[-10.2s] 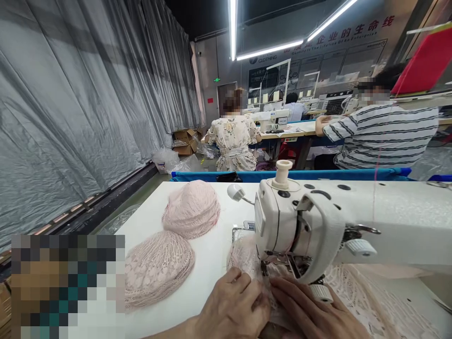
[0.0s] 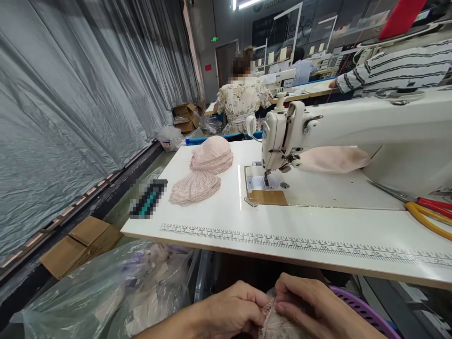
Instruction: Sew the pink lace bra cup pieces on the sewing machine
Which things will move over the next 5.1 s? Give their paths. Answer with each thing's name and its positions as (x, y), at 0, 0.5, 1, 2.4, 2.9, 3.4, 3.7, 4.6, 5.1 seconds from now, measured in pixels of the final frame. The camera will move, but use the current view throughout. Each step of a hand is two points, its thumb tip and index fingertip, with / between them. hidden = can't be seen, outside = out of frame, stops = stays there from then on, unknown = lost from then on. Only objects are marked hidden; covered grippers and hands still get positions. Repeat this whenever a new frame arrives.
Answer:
pink lace bra cup piece: (275, 324) (274, 321) (269, 309) (261, 311) (255, 311) (258, 313) (261, 317) (258, 319) (273, 326)
left hand: (269, 327)/(274, 329) (282, 330)/(273, 336) (264, 311)/(269, 318) (261, 327)/(249, 326) (248, 308)/(237, 305) (245, 317)/(231, 314) (246, 326)/(231, 322) (253, 320)/(248, 319) (257, 318)/(244, 317)
right hand: (275, 298)/(285, 314) (274, 301)/(278, 313) (290, 323)/(301, 332) (285, 319)/(274, 294) (277, 333)/(279, 326) (276, 302)/(283, 322) (272, 295)/(284, 317) outside (293, 335)/outside

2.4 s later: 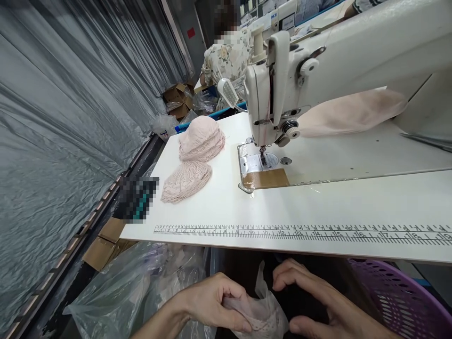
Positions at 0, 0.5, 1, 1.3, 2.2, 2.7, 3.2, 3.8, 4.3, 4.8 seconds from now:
pink lace bra cup piece: (260, 315) (254, 314) (256, 317) (259, 322) (255, 325) (272, 333) (261, 322) (264, 315) (266, 308) (271, 318)
left hand: (257, 338)/(248, 329) (243, 316)/(236, 306) (238, 327)/(230, 316) outside/(230, 325) (249, 330)/(247, 323) (251, 330)/(242, 321) (261, 331)/(251, 318) (263, 334)/(259, 313) (260, 328)/(256, 299) (273, 326)/(266, 320)
right hand: (286, 324)/(274, 294) (279, 336)/(281, 328) (275, 306)/(286, 323) (271, 298)/(288, 317) outside outside outside/(294, 336) (275, 329)/(290, 323) (277, 320)/(290, 319) unknown

